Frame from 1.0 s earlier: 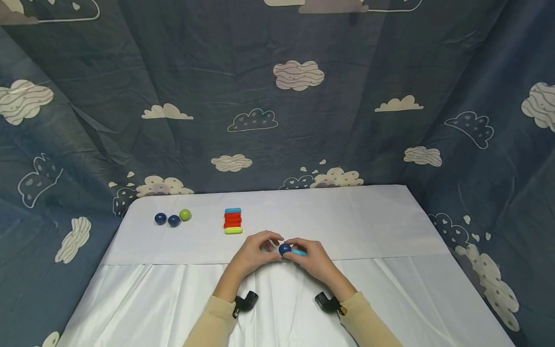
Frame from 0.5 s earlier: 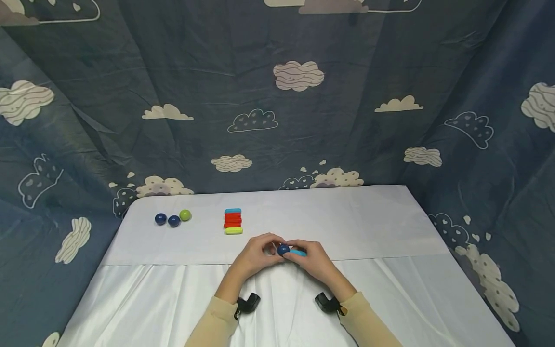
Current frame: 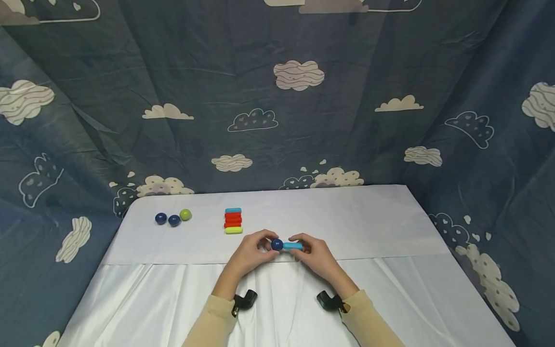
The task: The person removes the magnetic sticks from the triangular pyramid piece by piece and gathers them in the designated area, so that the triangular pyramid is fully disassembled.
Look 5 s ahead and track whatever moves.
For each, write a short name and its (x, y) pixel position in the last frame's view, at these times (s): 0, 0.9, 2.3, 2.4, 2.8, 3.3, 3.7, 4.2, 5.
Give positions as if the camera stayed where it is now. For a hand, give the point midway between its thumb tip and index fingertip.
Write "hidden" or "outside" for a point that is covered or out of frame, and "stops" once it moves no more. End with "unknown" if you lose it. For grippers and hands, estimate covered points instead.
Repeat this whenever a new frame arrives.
dark blue magnetic ball: (277, 245) (275, 244) (265, 238) (262, 236) (247, 227) (209, 215) (184, 213) (164, 220) (163, 228)
left hand: (287, 245) (285, 244) (275, 237) (273, 236) (258, 226) (220, 213) (192, 210) (172, 219) (171, 227)

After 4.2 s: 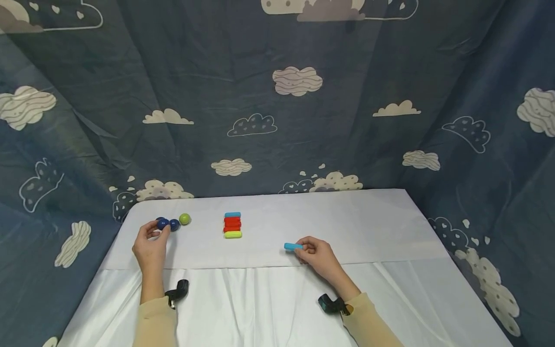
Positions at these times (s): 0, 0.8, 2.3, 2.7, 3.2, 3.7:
light blue magnetic stick: (294, 247) (293, 246) (290, 245) (281, 244) (260, 240) hidden
left hand: (172, 223) (171, 231) (250, 219) (280, 243) (261, 241) unknown
right hand: (303, 247) (303, 247) (300, 245) (291, 244) (271, 240) unknown

